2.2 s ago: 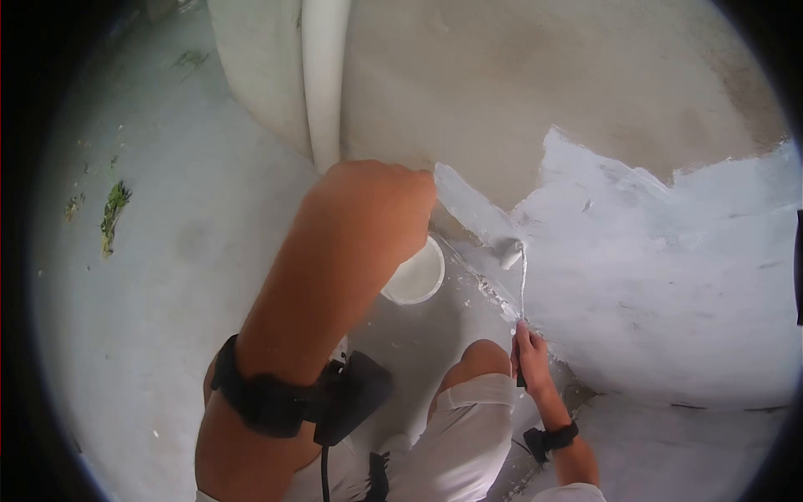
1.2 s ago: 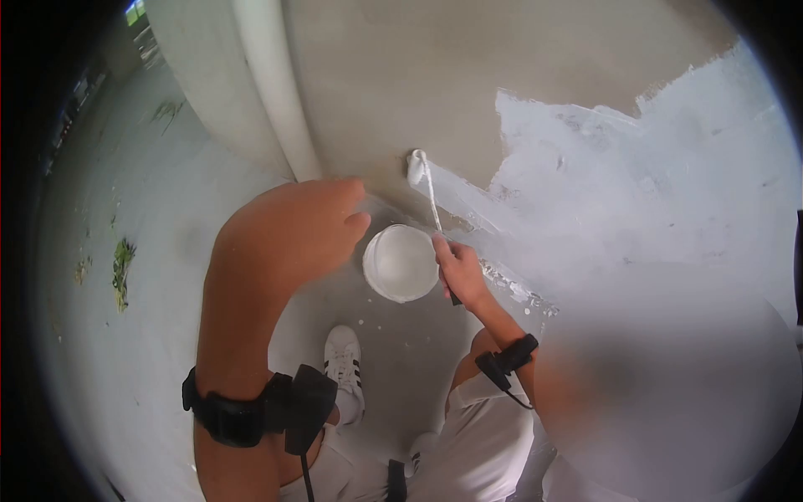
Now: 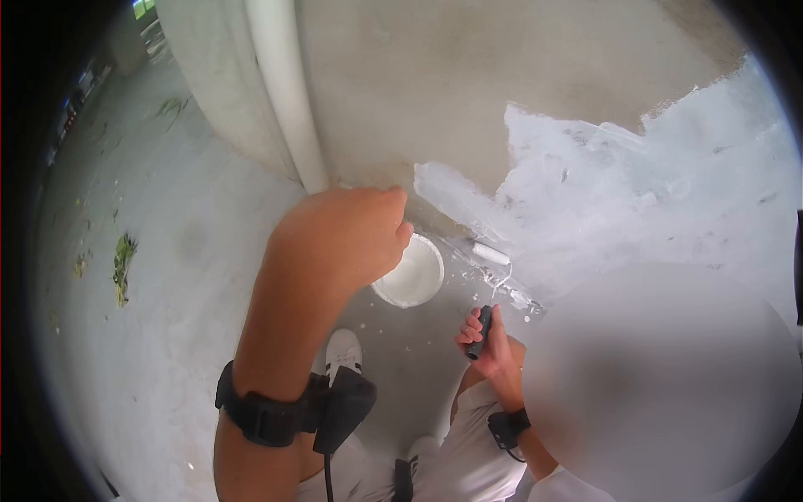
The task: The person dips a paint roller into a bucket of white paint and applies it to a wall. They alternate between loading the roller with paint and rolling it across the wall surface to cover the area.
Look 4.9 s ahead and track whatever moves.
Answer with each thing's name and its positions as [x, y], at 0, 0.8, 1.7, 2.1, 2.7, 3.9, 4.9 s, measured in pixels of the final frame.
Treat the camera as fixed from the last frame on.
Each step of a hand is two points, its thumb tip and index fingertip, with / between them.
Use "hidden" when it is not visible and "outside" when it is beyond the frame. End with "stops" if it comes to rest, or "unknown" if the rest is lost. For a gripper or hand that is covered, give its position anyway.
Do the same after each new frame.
small paint roller with black handle: [494, 292] [550, 250] [557, 239] [574, 202] [486, 229] [459, 266] [451, 242]
left hand: [393, 229]/[378, 213] [389, 231]/[371, 226] [391, 232]/[372, 226] [399, 221]/[380, 218] [370, 220]/[351, 218] [354, 220]/[342, 218] [391, 234]/[378, 218]
right hand: [498, 304]/[480, 316] [561, 268]/[544, 282] [574, 252]/[567, 268] [603, 217]/[606, 227] [502, 214]/[512, 233] [477, 270]/[468, 288] [459, 256]/[463, 284]

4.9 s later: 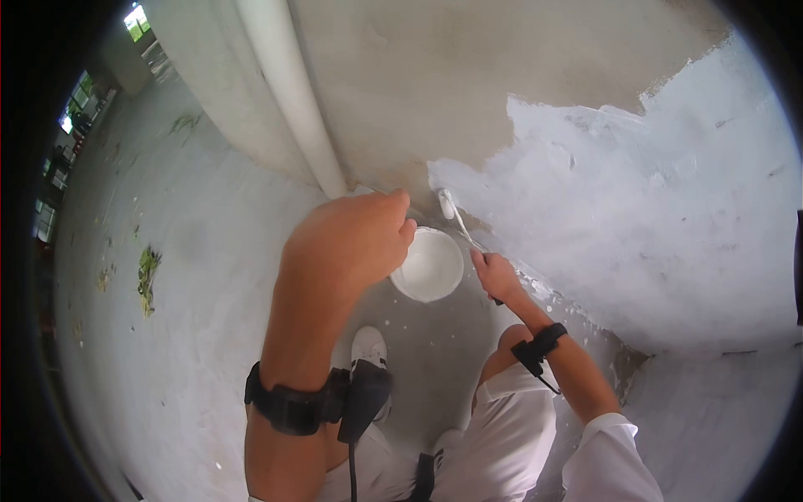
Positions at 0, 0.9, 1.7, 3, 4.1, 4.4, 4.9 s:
small paint roller with black handle: [467, 235] [562, 268] [466, 317] [515, 320] [512, 319] [517, 318] [500, 317]
left hand: [401, 229]/[389, 215] [407, 214]/[392, 215] [420, 227]/[417, 215] [267, 364]/[272, 374] [230, 458]/[233, 455] outside outside
right hand: [475, 248]/[481, 276] [565, 300]/[553, 329] [462, 338]/[469, 351] [503, 337]/[505, 349] [501, 337]/[504, 353] [506, 337]/[507, 354] [490, 338]/[493, 356]

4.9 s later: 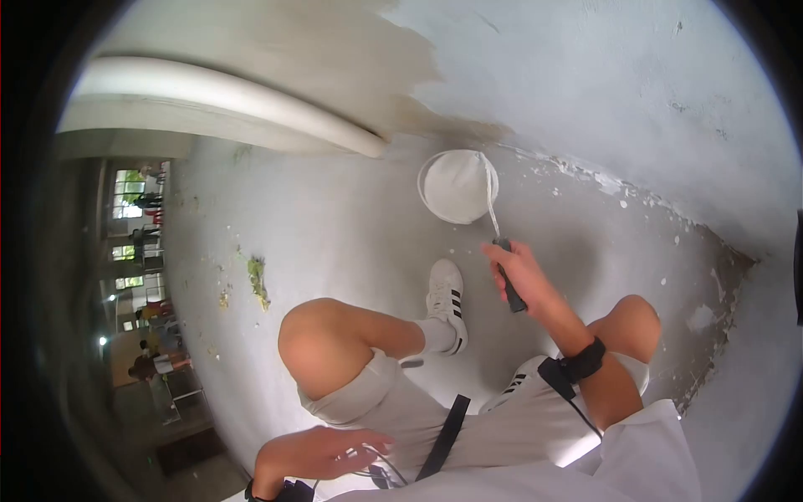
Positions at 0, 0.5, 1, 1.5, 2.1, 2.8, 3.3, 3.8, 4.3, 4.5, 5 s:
small paint roller with black handle: [494, 221] [504, 228] [488, 225] [461, 210] [458, 204] [461, 208] [463, 196] [460, 207] [464, 199] [462, 203] [456, 197]
white paint bucket: [459, 187] [459, 187] [459, 186] [454, 183] [456, 182] [456, 184] [458, 185] [459, 186] [458, 187] [449, 185] [443, 185]
left hand: [375, 463]/[382, 448] [418, 192]/[426, 177] [437, 180]/[440, 183] [420, 169]/[430, 175] [423, 163]/[434, 172] [426, 166]/[434, 173] [428, 168]/[437, 173] [431, 165]/[439, 172] [430, 166]/[440, 172] [430, 160]/[442, 169] [426, 159]/[440, 172]
right hand: [485, 246]/[496, 267] [495, 256]/[502, 277] [475, 256]/[481, 271] [458, 230]/[460, 242] [451, 223]/[453, 241] [455, 225]/[453, 239] [461, 209]/[455, 221] [451, 220]/[446, 233] [463, 210]/[459, 226] [469, 223]/[479, 233] [459, 225]/[479, 215]

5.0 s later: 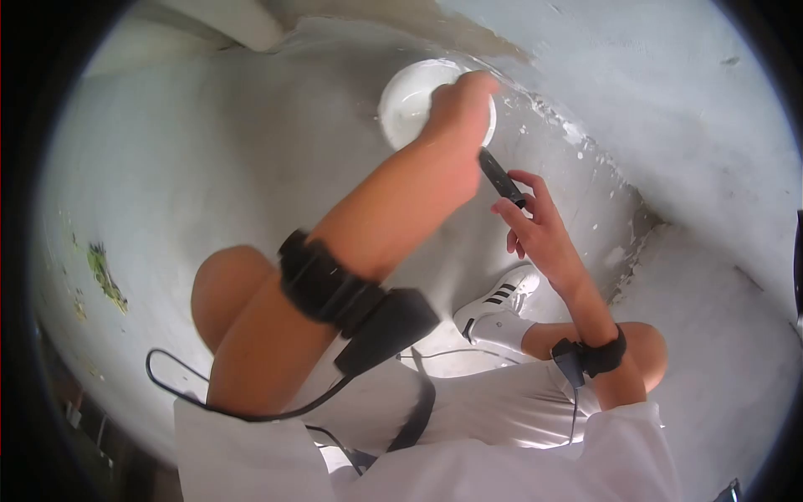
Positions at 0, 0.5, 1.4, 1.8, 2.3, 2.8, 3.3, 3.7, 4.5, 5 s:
small paint roller with black handle: [481, 148] [483, 153] [478, 134] [492, 127] [508, 157] [501, 147] [515, 119] [587, 96] [525, 131] [530, 139]
white paint bucket: [433, 113] [452, 114] [447, 103] [459, 113] [467, 121] [434, 113] [417, 83] [441, 82] stops
left hand: [482, 84]/[476, 106] [481, 92]/[480, 106] [416, 97]/[419, 102] [433, 113]/[409, 104] [450, 126]/[419, 112] [377, 115]/[362, 109] [398, 135]/[390, 139] [405, 116]/[397, 122] [413, 113]/[402, 120] [408, 102]/[417, 115]
right hand: [502, 202]/[509, 180] [510, 218]/[524, 190] [505, 181]/[509, 153] [504, 171]/[520, 161] [512, 194]/[510, 202] [532, 221]/[542, 209] [547, 198]/[552, 182] [596, 214]/[606, 189] [545, 199]/[551, 199] [556, 196]/[542, 226]

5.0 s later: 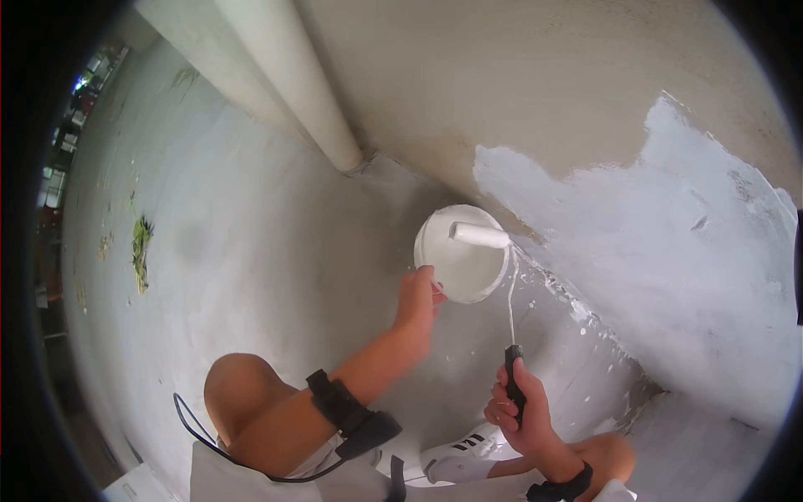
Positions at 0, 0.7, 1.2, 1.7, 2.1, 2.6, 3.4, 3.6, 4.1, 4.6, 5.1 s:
small paint roller with black handle: [511, 314] [529, 270] [538, 219] [618, 132] hidden hidden [561, 205] [502, 219] [533, 224] [508, 246] [540, 258]
white paint bucket: [462, 254] [455, 262] [404, 300] [393, 378] [324, 455] [131, 442] [296, 421] [319, 388] [344, 418] [373, 340] [320, 320]
left hand: [431, 268]/[437, 278] [442, 265]/[441, 277] [422, 305]/[422, 314] [408, 431]/[421, 427] outside unknown
right hand: [521, 360]/[505, 382] [530, 302]/[510, 320] [554, 243]/[545, 253] [683, 188]/[688, 201] unknown

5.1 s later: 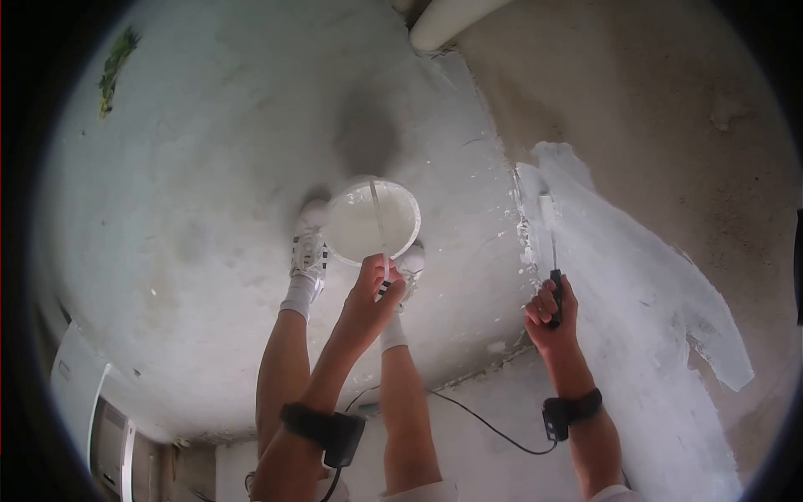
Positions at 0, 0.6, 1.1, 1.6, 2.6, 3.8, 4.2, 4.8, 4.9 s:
small paint roller with black handle: [553, 255] [546, 246] [556, 231] [502, 167] [502, 181] [611, 284] [529, 234] [616, 404] [615, 427]
white paint bucket: [371, 222] [411, 253] [373, 242] [360, 233] [344, 232] [385, 251] [360, 251] [413, 263] [419, 266]
left hand: [400, 284]/[394, 268] [420, 311]/[416, 290] [404, 302]/[397, 280] [386, 296]/[376, 274] [374, 296]/[366, 271] [412, 322]/[405, 296] [389, 313]/[383, 288] [434, 324]/[428, 299] [435, 322]/[428, 298]
right hand: [564, 277]/[555, 289] [554, 262]/[549, 272] [571, 246]/[565, 260] [504, 172]/[503, 175] [511, 192]/[502, 199] [630, 314]/[622, 332] [532, 249]/[524, 261] [596, 472]/[599, 465] [591, 487]/[594, 484]

